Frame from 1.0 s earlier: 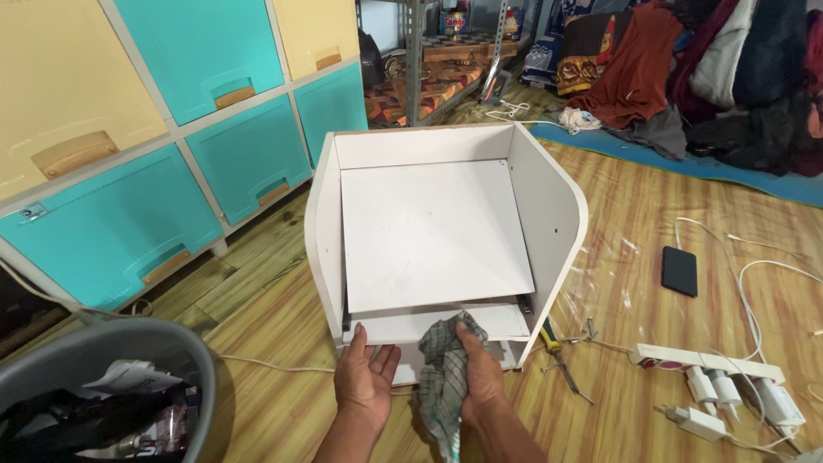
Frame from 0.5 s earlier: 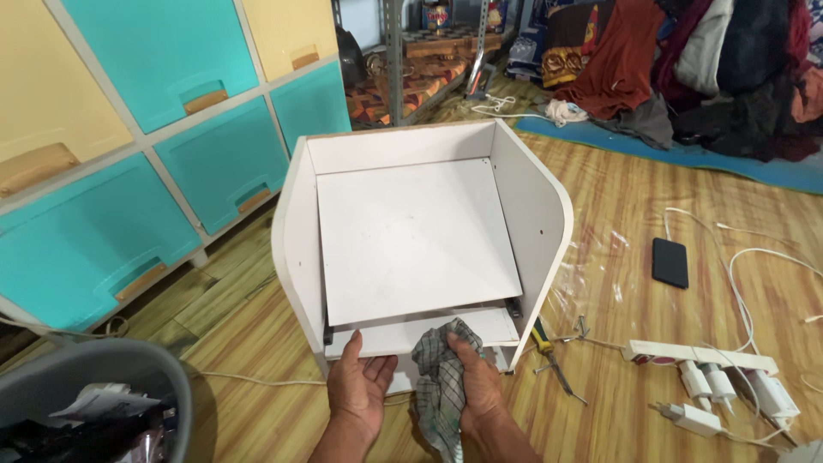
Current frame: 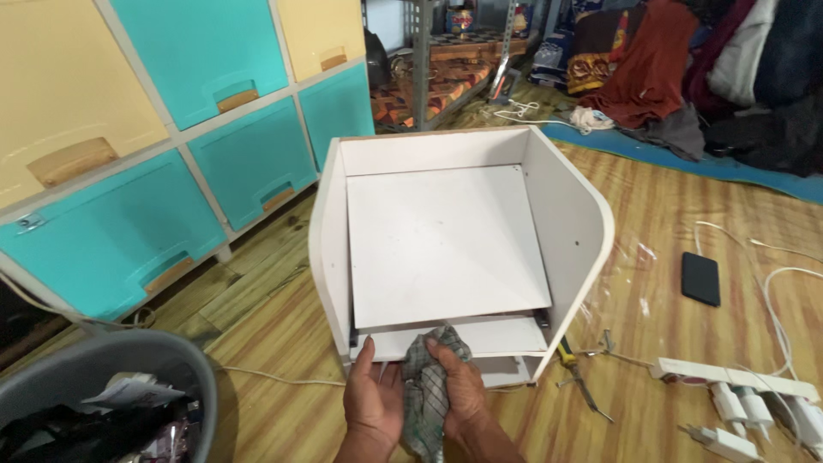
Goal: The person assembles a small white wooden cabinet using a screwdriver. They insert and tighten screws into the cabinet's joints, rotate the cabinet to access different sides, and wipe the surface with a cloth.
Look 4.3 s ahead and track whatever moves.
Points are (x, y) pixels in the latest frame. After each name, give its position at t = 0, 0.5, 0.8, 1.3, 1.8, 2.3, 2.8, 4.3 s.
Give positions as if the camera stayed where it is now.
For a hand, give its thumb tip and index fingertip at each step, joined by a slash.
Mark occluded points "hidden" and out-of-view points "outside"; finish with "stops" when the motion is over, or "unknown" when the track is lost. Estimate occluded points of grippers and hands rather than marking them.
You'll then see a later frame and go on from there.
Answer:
gray checkered cloth: (427, 383) (413, 384) (411, 390) (443, 347) (451, 331) (445, 340) (432, 345) (430, 359)
small white wooden cabinet: (453, 264) (461, 264) (455, 263) (455, 264) (456, 264) (454, 265) (454, 265) (470, 262)
white square shelf panel: (444, 242) (444, 242) (444, 242) (451, 227) (452, 220) (451, 226) (451, 229) (458, 237)
left hand: (367, 342)/(377, 339) (373, 325)/(354, 317) (374, 318)/(355, 317) (377, 318)/(345, 311) (366, 337)/(362, 318) (359, 320)/(355, 318) (355, 321)/(355, 323) (397, 335)/(370, 338)
right hand: (431, 340)/(419, 344) (419, 337)/(407, 348) (407, 355)/(402, 371) (414, 304)/(417, 308) (423, 300)/(423, 284) (418, 290)/(419, 277) (412, 280)/(414, 278) (413, 281)/(417, 302)

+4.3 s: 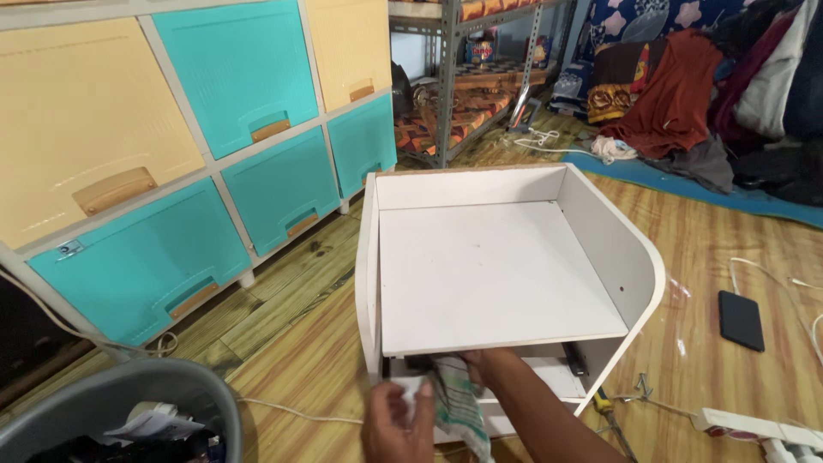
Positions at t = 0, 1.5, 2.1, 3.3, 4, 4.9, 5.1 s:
gray checkered cloth: (457, 401) (478, 274) (447, 257) (479, 238) (480, 273) (475, 274) (511, 242)
left hand: (428, 378)/(398, 379) (425, 330)/(442, 330) (424, 340)/(442, 339) (455, 379)/(462, 375) (460, 259)/(482, 270) (434, 293)/(417, 269) (433, 298)/(418, 273)
right hand: (441, 318)/(442, 339) (486, 190)/(515, 197) (433, 253)/(416, 242) (470, 251)/(459, 243) (493, 289)/(498, 265) (485, 308)/(483, 277) (498, 268)/(507, 249)

